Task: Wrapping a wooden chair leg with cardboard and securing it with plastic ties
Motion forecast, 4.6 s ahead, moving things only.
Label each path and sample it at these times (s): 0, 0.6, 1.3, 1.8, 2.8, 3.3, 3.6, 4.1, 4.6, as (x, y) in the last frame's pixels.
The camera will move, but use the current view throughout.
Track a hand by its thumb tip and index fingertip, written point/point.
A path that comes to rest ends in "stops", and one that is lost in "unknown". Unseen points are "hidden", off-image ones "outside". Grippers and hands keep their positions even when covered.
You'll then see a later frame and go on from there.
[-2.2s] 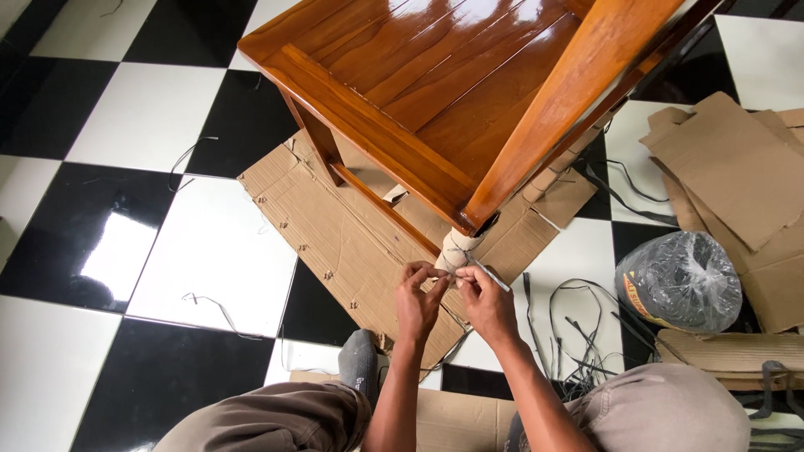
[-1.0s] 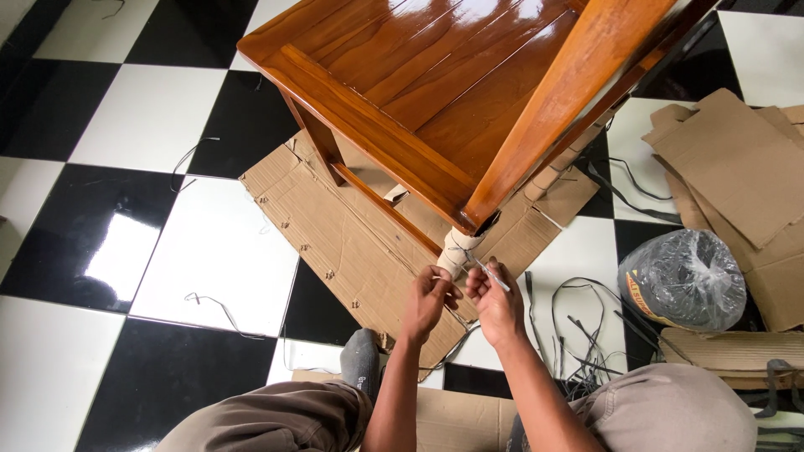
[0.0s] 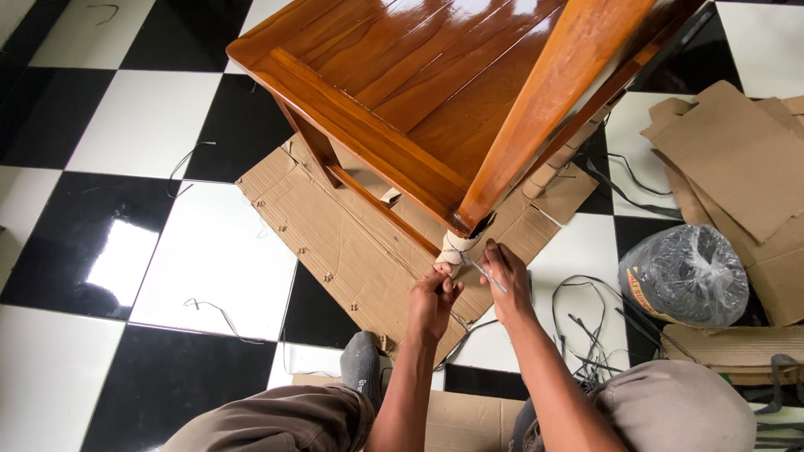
left hand: (443, 272)/(447, 267) (445, 266)/(453, 265) (452, 280)/(458, 277) (455, 285)/(463, 283) (441, 276)/(442, 267) (430, 261)/(450, 269) (447, 264)/(452, 269) stops
right hand: (489, 242)/(482, 263) (470, 272)/(464, 273) (469, 270)/(470, 265) (455, 274)/(459, 276) (459, 276)/(452, 269) (455, 273)/(455, 270) (456, 272)/(454, 269) (457, 271)/(462, 268) (456, 273)/(450, 268)

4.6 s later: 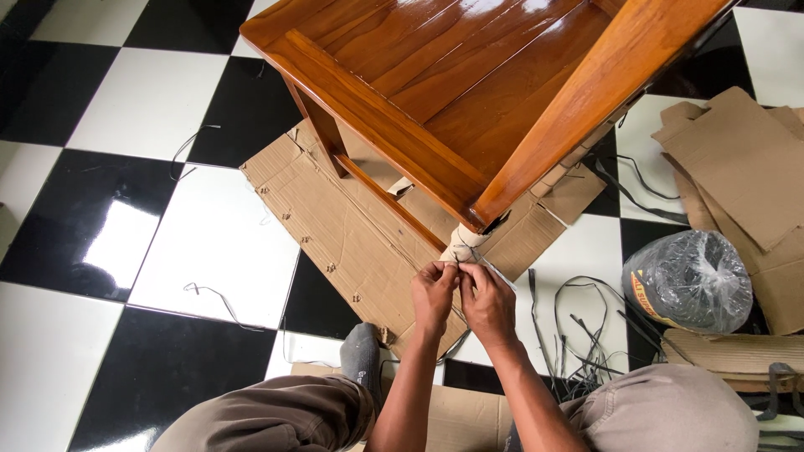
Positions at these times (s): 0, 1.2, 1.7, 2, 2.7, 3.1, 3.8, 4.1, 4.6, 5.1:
thin dark plastic tie: hidden hidden hidden hidden hidden hidden hidden (574, 370) (595, 323) (562, 316)
left hand: (455, 267)/(458, 270) (447, 268)/(451, 267) (443, 256)/(448, 256) (440, 252)/(447, 254) (460, 288)/(465, 294) (491, 326)/(490, 332) (499, 347)/(496, 347) (500, 347)/(497, 347) (562, 325)/(557, 327) (564, 314)/(564, 318)
right hand: (465, 274)/(459, 268) (461, 277)/(458, 273) (477, 272)/(480, 271) (477, 277)/(481, 277) (475, 309)/(478, 309) (504, 336)/(502, 336) (582, 375)/(581, 373) (575, 383)/(577, 378) (615, 327)/(608, 312) (588, 304)/(593, 281)

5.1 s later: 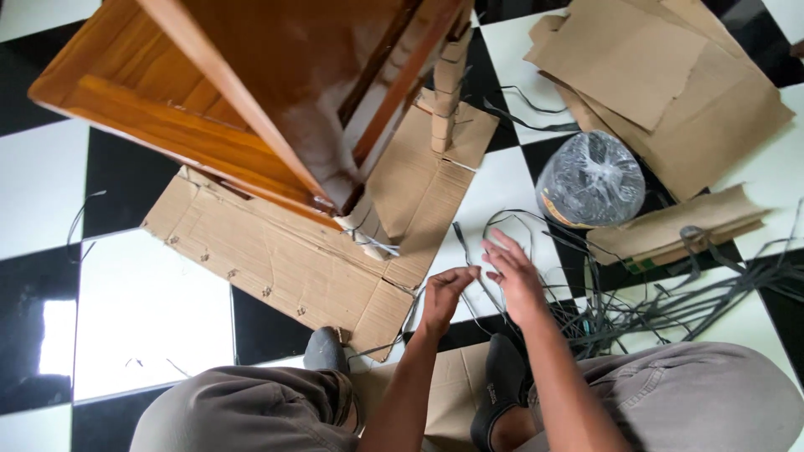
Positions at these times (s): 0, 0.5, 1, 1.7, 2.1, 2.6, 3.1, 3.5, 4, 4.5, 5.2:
thin dark plastic tie: (475, 272) (410, 276) (388, 273) (361, 237) (364, 251) (373, 266) stops
left hand: (475, 271)/(478, 274) (411, 267)/(415, 262) (340, 272)/(347, 266) (344, 225)/(344, 198) (349, 249)/(349, 246) (361, 269)/(363, 269) (381, 272)/(380, 273) (382, 277)/(381, 279) (387, 282)/(386, 277) (372, 275)/(376, 277) (372, 274)/(376, 278)
right hand: (491, 253)/(493, 229) (417, 276)/(414, 282) (421, 267)/(429, 268) (395, 208)/(400, 214) (400, 225)/(405, 236) (395, 260)/(400, 263) (385, 295)/(385, 299) (391, 280)/(388, 274) (381, 271)/(387, 269) (385, 285)/(389, 285) (379, 282)/(383, 266)

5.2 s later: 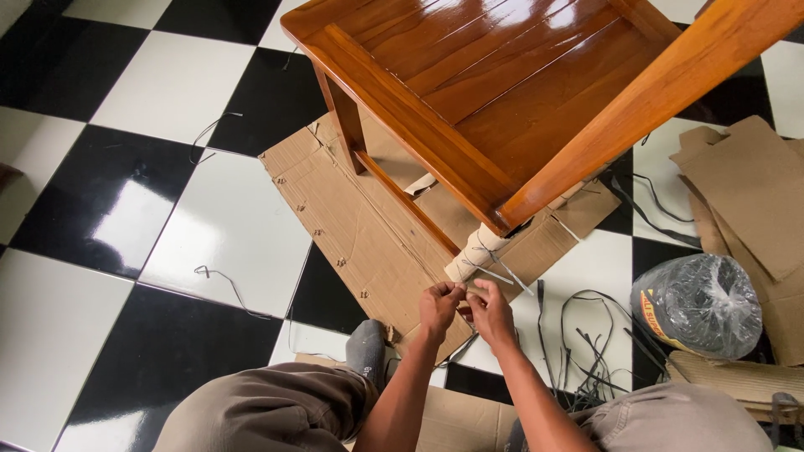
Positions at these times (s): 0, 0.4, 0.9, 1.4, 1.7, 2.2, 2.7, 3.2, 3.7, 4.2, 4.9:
thin dark plastic tie: (465, 286) (464, 284) (464, 280) (468, 281) (466, 279) (465, 279) (464, 272) (466, 270) (466, 279) stops
left hand: (464, 287)/(465, 293) (465, 292)/(464, 296) (460, 279)/(461, 286) (466, 287)/(468, 279) (465, 292)/(470, 280) (462, 290)/(460, 286) (455, 277)/(453, 277) (451, 269)/(451, 270) (475, 286)/(471, 285) (473, 292)/(472, 290) (468, 289)/(462, 282)
right hand: (466, 297)/(472, 284) (471, 295)/(466, 285) (473, 290)/(470, 287) (474, 287)/(474, 290) (470, 286)/(470, 291) (472, 286)/(474, 282) (478, 280)/(481, 283) (483, 280)/(481, 281) (475, 294)/(470, 295) (474, 295)/(474, 292) (470, 283)/(470, 281)

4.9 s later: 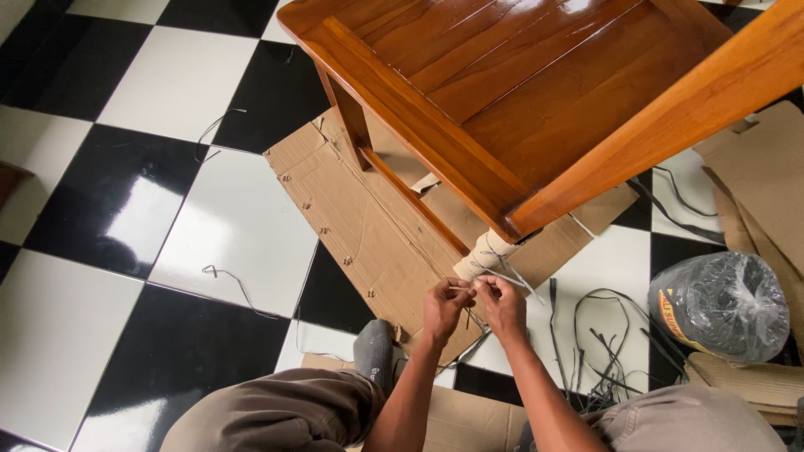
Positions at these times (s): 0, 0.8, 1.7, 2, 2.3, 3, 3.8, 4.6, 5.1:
left hand: (474, 292)/(469, 284) (456, 273)/(467, 278) (468, 278)/(470, 283) (468, 277)/(471, 285) (469, 277)/(472, 286) (468, 282)/(469, 278) (467, 285)/(469, 284) (456, 265)/(459, 265) (456, 265)/(458, 264)
right hand: (477, 285)/(477, 283) (477, 287)/(474, 283) (476, 289)/(474, 285) (478, 288)/(479, 284) (480, 286)/(480, 282) (476, 287)/(470, 281) (476, 287)/(474, 283) (489, 288)/(489, 286) (488, 296)/(489, 296)

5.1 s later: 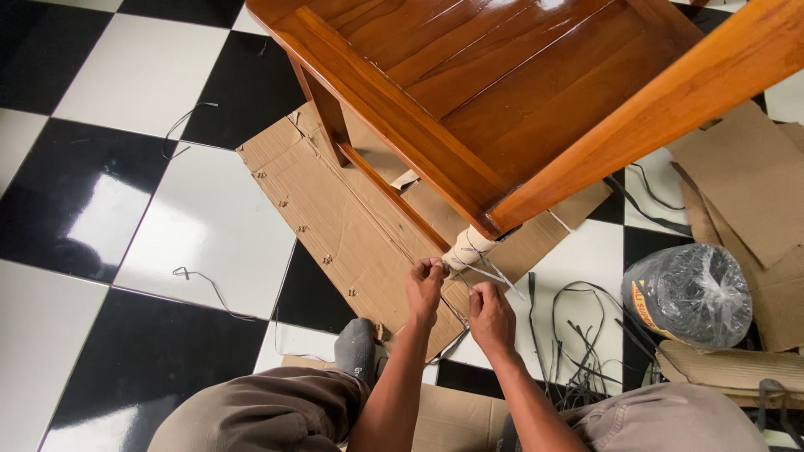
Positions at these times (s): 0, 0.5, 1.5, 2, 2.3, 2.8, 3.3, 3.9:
thin dark plastic tie: (457, 272) (451, 256) stops
left hand: (440, 264)/(442, 263) (450, 295)/(451, 295) (486, 331)/(483, 331) (488, 331)/(483, 330) (487, 332)/(482, 330) (488, 336)/(483, 334) (492, 335)/(487, 333) (523, 334)/(518, 336)
right hand: (472, 294)/(474, 294) (480, 313)/(484, 313) (573, 357)/(567, 351) (563, 364)/(560, 361) (558, 363)/(553, 359) (555, 364)/(553, 368) (559, 369)/(558, 372) (556, 337)/(554, 340)

